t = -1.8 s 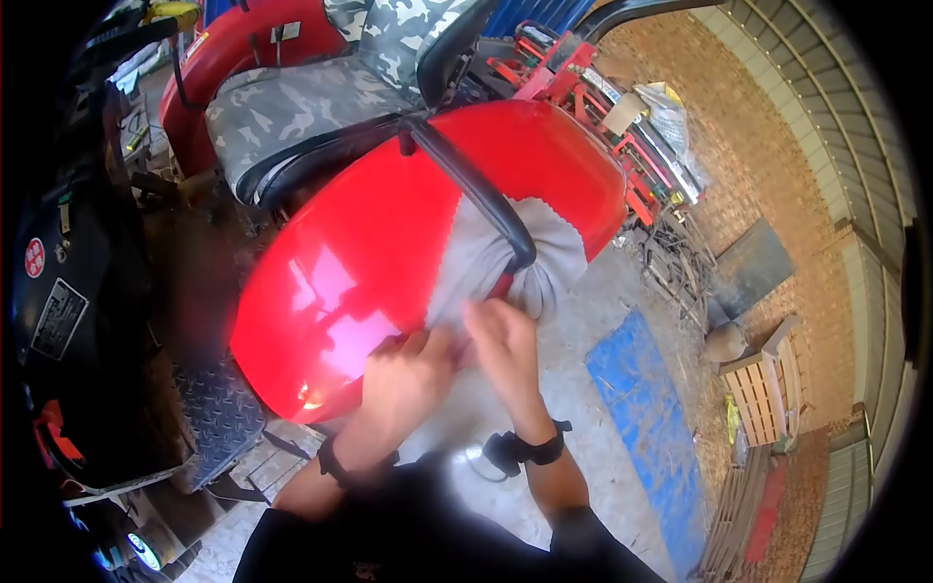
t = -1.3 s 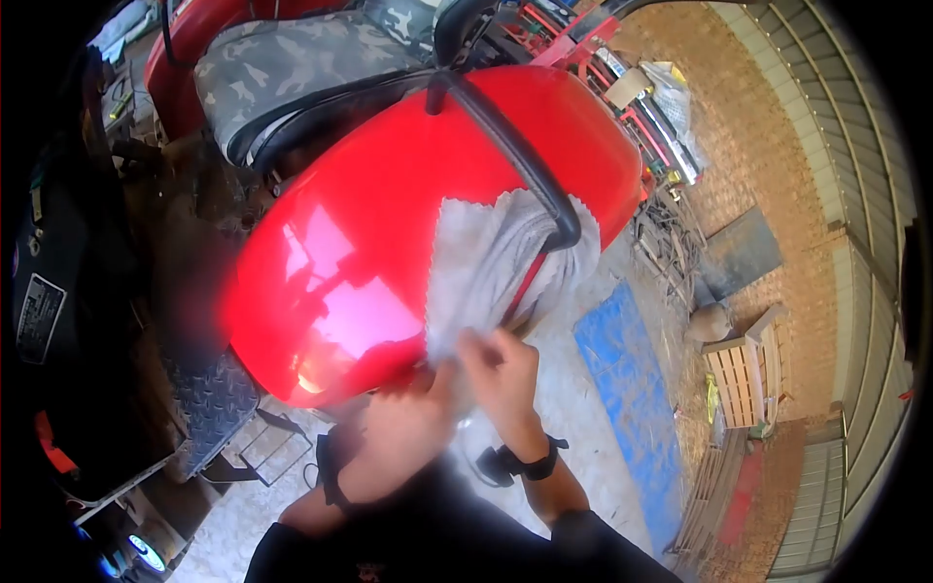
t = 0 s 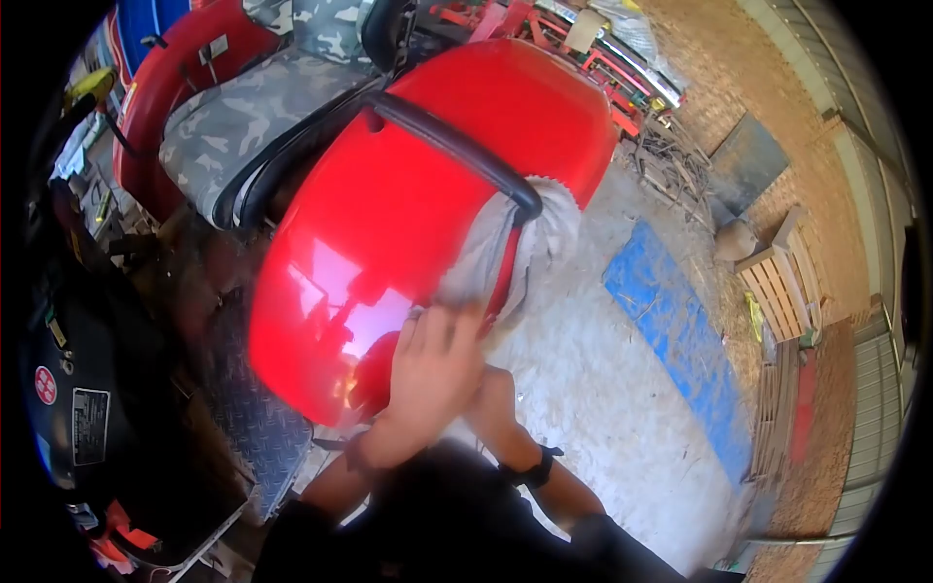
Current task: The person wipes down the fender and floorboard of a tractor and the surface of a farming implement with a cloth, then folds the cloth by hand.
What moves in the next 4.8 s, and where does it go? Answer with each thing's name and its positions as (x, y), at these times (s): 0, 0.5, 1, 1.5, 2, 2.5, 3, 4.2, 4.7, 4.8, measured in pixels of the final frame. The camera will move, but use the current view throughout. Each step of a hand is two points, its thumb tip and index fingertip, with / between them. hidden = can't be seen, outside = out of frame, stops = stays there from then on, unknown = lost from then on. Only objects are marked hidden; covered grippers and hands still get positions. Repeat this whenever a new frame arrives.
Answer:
light grey cleaning cloth: (507, 255) (514, 256) (459, 282) (412, 304) (460, 293) (420, 282) (375, 298) (379, 342) (418, 293) (430, 278)
left hand: (462, 344)/(472, 305) (479, 375)/(479, 336) (397, 420)/(393, 392) (381, 458)/(366, 439) (462, 355)/(457, 297) (385, 328)/(360, 263) (331, 380)/(296, 336) (363, 425)/(337, 391) (394, 335)/(376, 270) (405, 309)/(406, 235)
right hand: (447, 378)/(451, 353) (464, 401)/(472, 382) (388, 439)/(394, 428) (368, 475)/(377, 471) (404, 463)/(418, 461) (386, 367)/(415, 313) (346, 412)/(341, 370) (386, 424)/(416, 381) (433, 348)/(468, 300) (431, 350)/(464, 302)

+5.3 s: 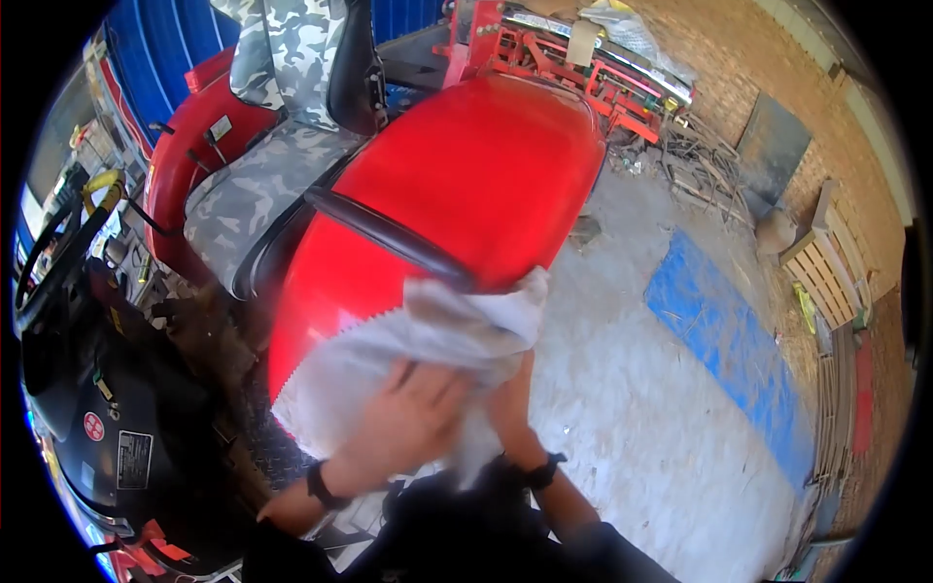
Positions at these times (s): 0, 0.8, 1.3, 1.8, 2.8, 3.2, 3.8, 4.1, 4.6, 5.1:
light grey cleaning cloth: (415, 357) (492, 271) (582, 178) (596, 165) (497, 379) (449, 435) (465, 569) (437, 578) (387, 578) (300, 487)
left hand: (458, 420)/(471, 370) (526, 362)/(508, 322) (610, 237)/(602, 193) (616, 230)/(608, 199) (451, 436)/(452, 417) (405, 483)/(407, 473) outside outside outside (306, 505)/(283, 496)
right hand: (483, 365)/(510, 327) (538, 259)/(528, 210) (590, 157)/(587, 130) (606, 156)/(600, 140) (490, 392)/(493, 358) (478, 439)/(477, 424) (494, 540)/(493, 516) (466, 578)/(460, 563) (410, 560)/(410, 554) (311, 490)/(300, 470)

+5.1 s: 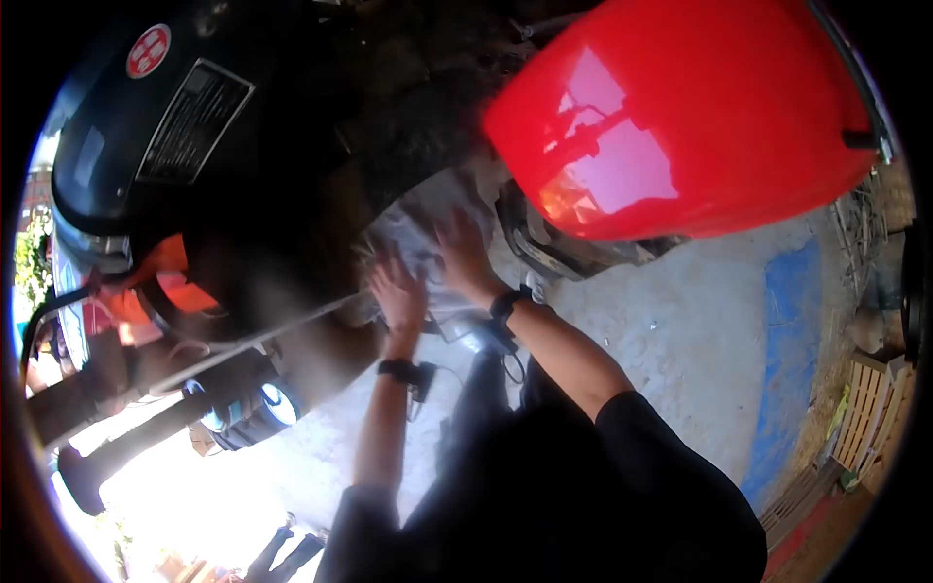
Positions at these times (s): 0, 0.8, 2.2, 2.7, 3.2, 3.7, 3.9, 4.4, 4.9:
light grey cleaning cloth: (426, 240) (418, 197) (408, 174) (412, 173) (414, 171) (408, 183) (407, 186) (428, 228) (434, 241)
right hand: (438, 250)/(440, 218) (409, 194)/(420, 163) (400, 171)/(410, 141) (401, 166)/(411, 137) (398, 168)/(410, 136) (398, 167)/(407, 140) (399, 162)/(407, 134) (434, 234)/(440, 200) (449, 258)/(457, 224)

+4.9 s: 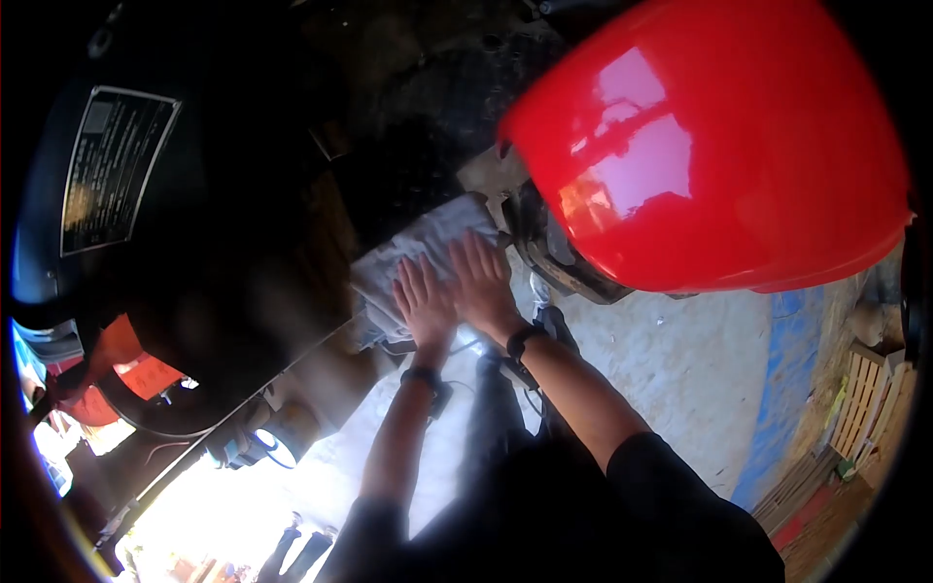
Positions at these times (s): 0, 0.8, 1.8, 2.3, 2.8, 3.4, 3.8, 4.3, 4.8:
light grey cleaning cloth: (430, 262) (420, 225) (407, 174) (404, 147) (406, 138) (402, 120) (394, 121) (387, 125) (406, 131)
left hand: (446, 285)/(420, 256) (434, 221)/(411, 190) (405, 154)/(383, 126) (396, 128)/(380, 110) (391, 121)/(374, 105) (385, 115)/(364, 109) (384, 116)/(364, 109) unknown
right hand: (449, 283)/(457, 242) (433, 220)/(442, 184) (402, 155)/(412, 122) (394, 134)/(408, 102) (390, 126)/(402, 92) (381, 120)/(385, 81) (378, 117)/(378, 85) (368, 120)/(361, 99) (386, 125)/(401, 93)

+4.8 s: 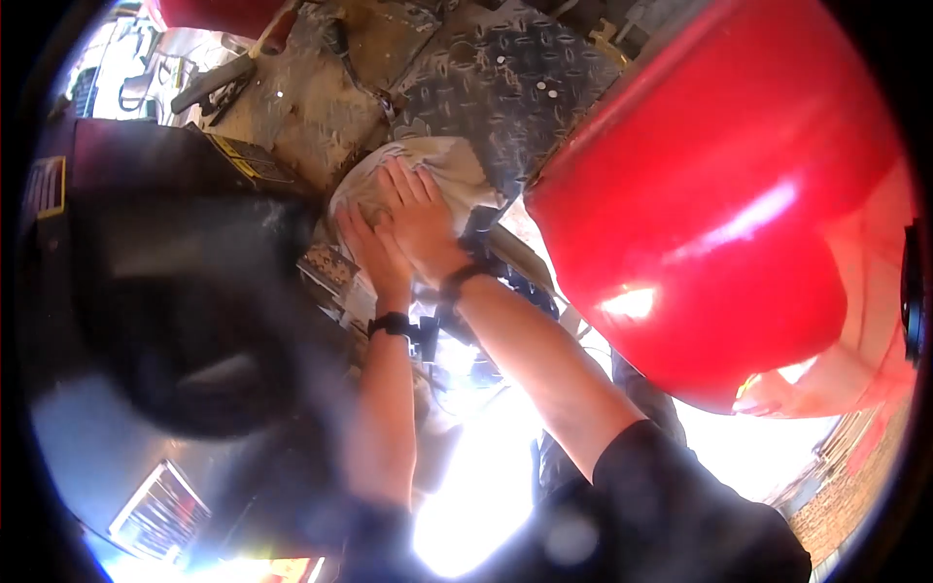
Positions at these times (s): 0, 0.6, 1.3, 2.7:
light grey cleaning cloth: (405, 216) (432, 269) (379, 250) (382, 280)
left hand: (385, 217)/(355, 198) (414, 289)/(384, 270) (421, 284)/(379, 274) (432, 288)/(385, 280)
right hand: (379, 216)/(379, 172) (418, 278)/(407, 235) (362, 249)/(341, 232) (370, 261)/(346, 231)

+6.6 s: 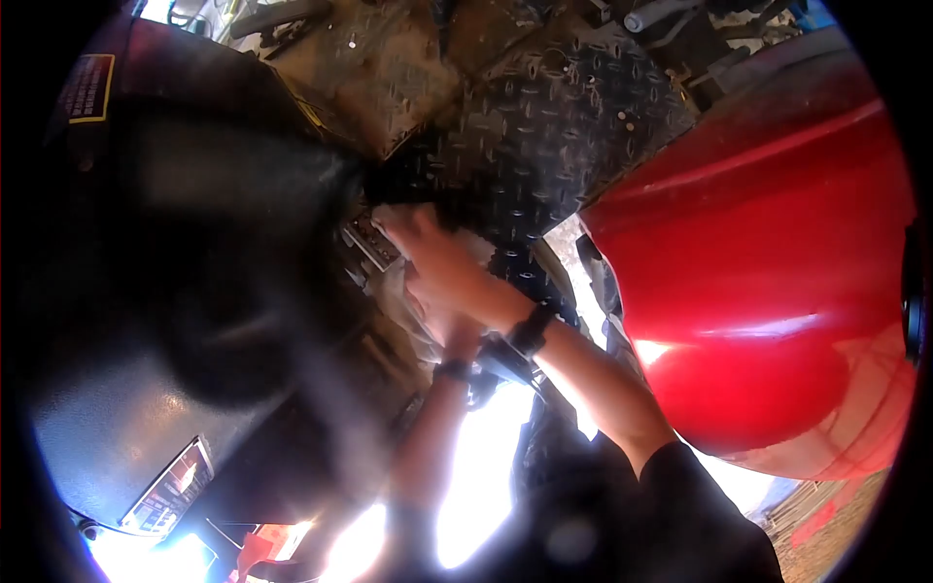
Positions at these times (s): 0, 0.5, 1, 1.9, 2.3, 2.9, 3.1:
light grey cleaning cloth: (434, 277) (430, 291) (444, 294) (486, 349) (473, 325) (452, 264) (456, 264)
right hand: (416, 271)/(389, 235) (415, 306)/(386, 279) (479, 312)/(472, 283) (523, 365)/(530, 349) (481, 339)/(486, 312) (431, 285)/(445, 249) (428, 284)/(443, 246)

